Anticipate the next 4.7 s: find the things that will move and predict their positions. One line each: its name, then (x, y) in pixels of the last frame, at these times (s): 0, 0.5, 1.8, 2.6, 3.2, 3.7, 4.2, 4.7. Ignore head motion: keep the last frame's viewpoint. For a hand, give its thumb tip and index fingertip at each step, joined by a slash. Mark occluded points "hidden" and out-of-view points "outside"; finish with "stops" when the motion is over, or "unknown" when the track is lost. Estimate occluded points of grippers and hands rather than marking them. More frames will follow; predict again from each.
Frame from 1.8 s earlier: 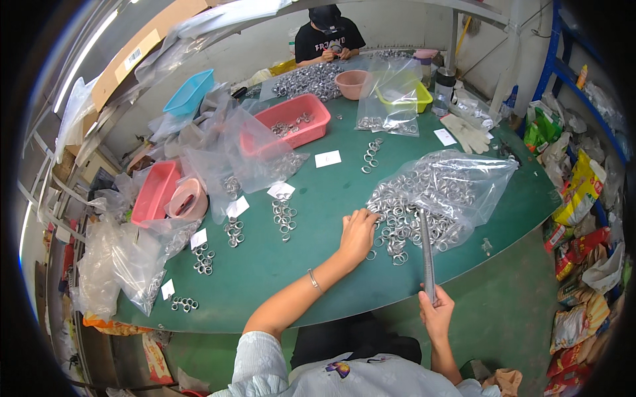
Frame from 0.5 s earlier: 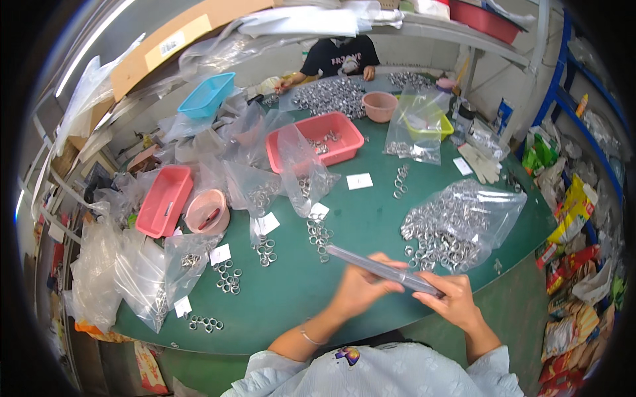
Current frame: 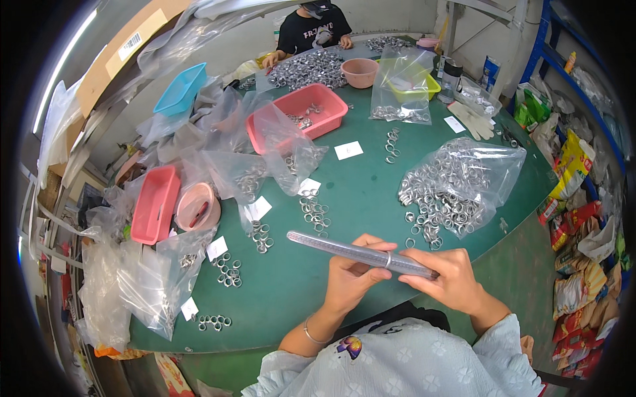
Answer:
metal ring sizing stick: (362, 255) (360, 263) (370, 260) (376, 253) (378, 248) (424, 244) (447, 241) (456, 240)
silver ring: (389, 260) (388, 268) (395, 265) (394, 258) (340, 232) (361, 199) (384, 162) (389, 171)
left hand: (393, 276)/(393, 245) (391, 283)/(391, 256) (396, 275)/(396, 256) (393, 263)/(392, 249) (347, 236)/(354, 232) (363, 198)/(364, 194) (389, 178)/(382, 160) (407, 221)/(406, 215)
right hand: (404, 279)/(407, 258) (401, 287)/(403, 267) (407, 283)/(413, 267) (406, 276)/(413, 262) (407, 269)/(415, 254) (438, 269)/(441, 263) (458, 269)/(462, 265) (463, 268)/(465, 267)

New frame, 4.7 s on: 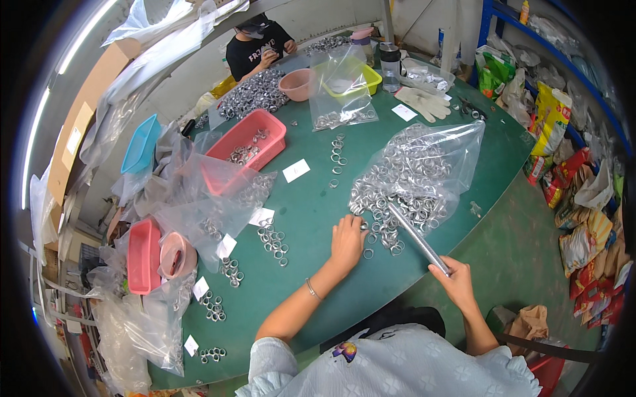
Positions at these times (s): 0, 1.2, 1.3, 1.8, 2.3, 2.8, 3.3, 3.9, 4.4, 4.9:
metal ring sizing stick: (419, 239) (400, 262) (400, 262) (399, 264) (391, 269) (389, 281) (386, 284) (385, 285) (382, 279) (386, 277)
silver ring: (364, 226) (350, 248) (352, 249) (350, 249) (371, 264) (387, 280) (387, 283) (387, 284) (382, 278) (316, 266)
left hand: (366, 229)/(362, 224) (351, 243)/(353, 234) (352, 243)/(356, 235) (353, 245)/(356, 226) (376, 272)/(373, 250) (387, 289)/(387, 270) (387, 294)/(388, 275) (386, 297)/(386, 277) (377, 282)/(378, 266) (309, 261)/(319, 258)
right hand: (432, 268)/(436, 266) (426, 284)/(433, 269) (427, 283)/(433, 268) (426, 284)/(430, 270) (419, 291)/(424, 275) (420, 300)/(424, 281) (419, 304)/(421, 286) unknown

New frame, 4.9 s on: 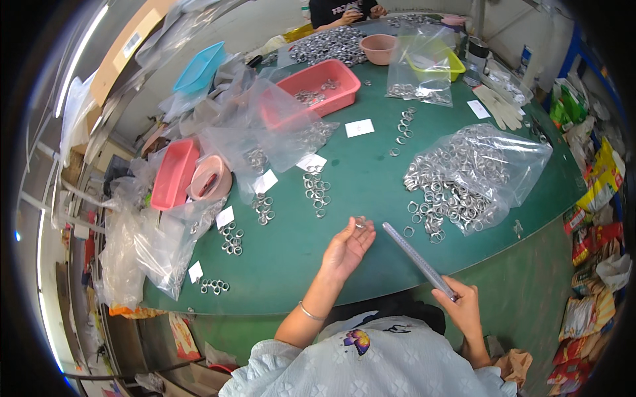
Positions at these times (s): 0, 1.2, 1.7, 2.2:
metal ring sizing stick: (419, 261) (397, 260) (410, 252) (449, 242)
silver ring: (360, 225) (249, 276) (240, 279) (229, 282)
left hand: (350, 219)/(360, 219) (260, 275)/(252, 272) (252, 266)/(239, 259) (413, 237)/(414, 223)
right hand: (436, 291)/(439, 284) (415, 290)/(414, 281) (426, 283)/(425, 275) (455, 278)/(457, 269)

